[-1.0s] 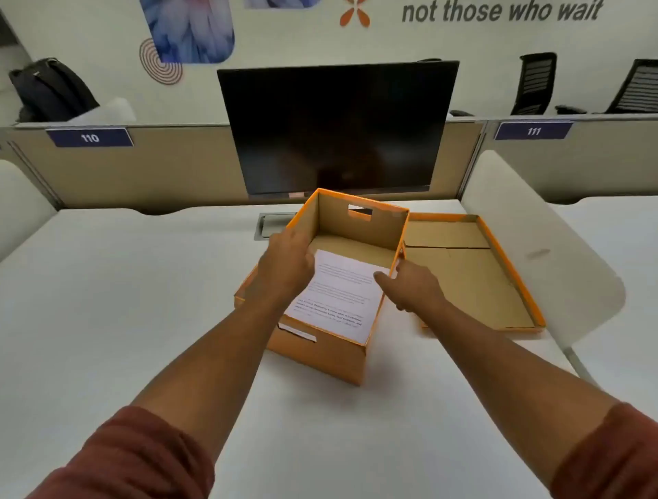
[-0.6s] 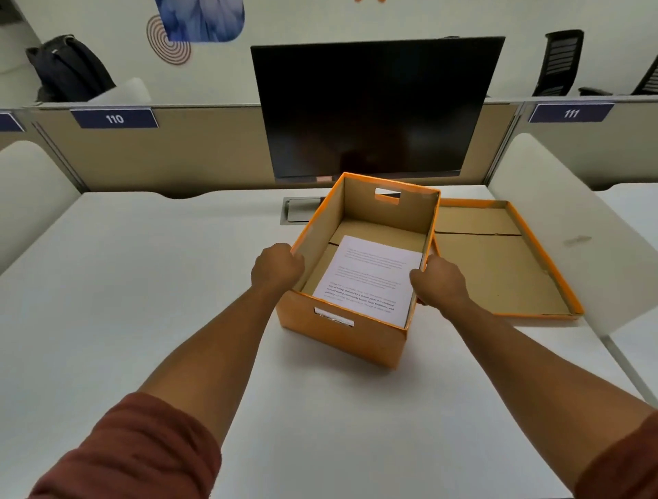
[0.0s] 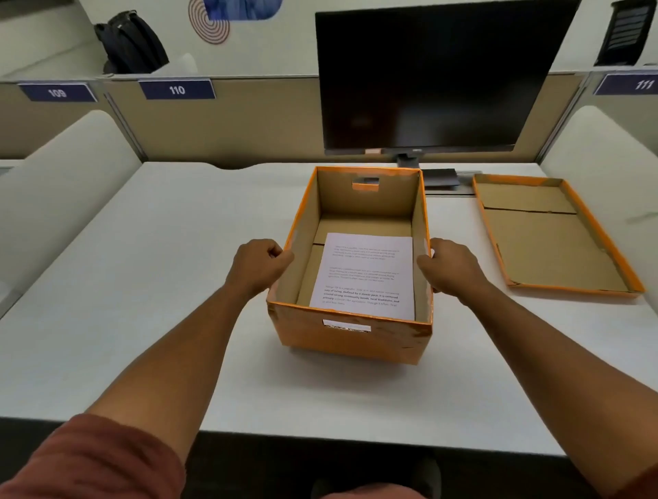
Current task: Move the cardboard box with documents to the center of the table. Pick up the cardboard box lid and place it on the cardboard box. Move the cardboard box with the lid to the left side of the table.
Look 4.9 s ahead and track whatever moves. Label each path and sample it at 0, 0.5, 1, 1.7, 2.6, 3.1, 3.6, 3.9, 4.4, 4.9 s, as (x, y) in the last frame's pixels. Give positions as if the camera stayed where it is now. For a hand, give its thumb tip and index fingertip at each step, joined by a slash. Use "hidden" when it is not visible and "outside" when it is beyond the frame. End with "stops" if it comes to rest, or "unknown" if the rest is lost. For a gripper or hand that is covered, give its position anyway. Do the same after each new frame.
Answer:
orange cardboard box: (356, 265) (350, 281) stops
orange cardboard box lid: (550, 235) (550, 235) (550, 235) (540, 228) (526, 150) (453, 136) (368, 237) (354, 243) (353, 259) (356, 252)
left hand: (286, 255)/(281, 268) (281, 269)/(275, 275) (386, 208)/(385, 215) (477, 250)/(461, 241) (471, 220)/(434, 211) (349, 204)/(368, 216) (278, 252)/(289, 277) (265, 261)/(277, 285) (267, 283)/(268, 299) (276, 266)/(267, 277)
right hand: (423, 255)/(425, 258) (410, 268)/(419, 266) (486, 255)/(491, 248) (497, 265)/(500, 264) (635, 194)/(619, 187) (588, 207)/(567, 194) (432, 285)/(436, 285) (421, 287)/(419, 294) (427, 300)/(417, 320) (432, 281)/(430, 295)

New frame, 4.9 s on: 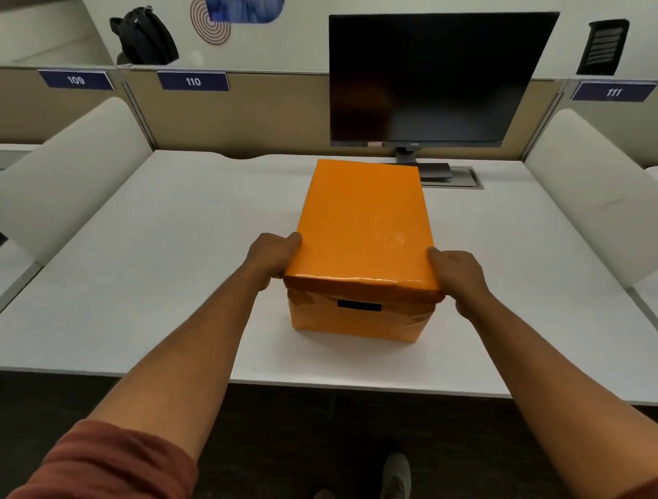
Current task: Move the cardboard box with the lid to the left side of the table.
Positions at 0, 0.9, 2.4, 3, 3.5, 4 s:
orange cardboard box: (360, 276) (361, 275) (266, 225) (127, 204) (95, 199) (84, 194)
orange cardboard box lid: (364, 226) (363, 230) (259, 178) (109, 161) (76, 159) (61, 158)
left hand: (297, 232)/(287, 243) (309, 235)/(295, 226) (187, 211)/(201, 218) (46, 193)/(72, 200) (23, 197)/(52, 205) (14, 195)/(49, 226)
right hand: (433, 244)/(430, 259) (419, 246)/(431, 231) (322, 197)/(326, 203) (186, 183)/(200, 191) (149, 180)/(165, 184) (138, 182)/(150, 185)

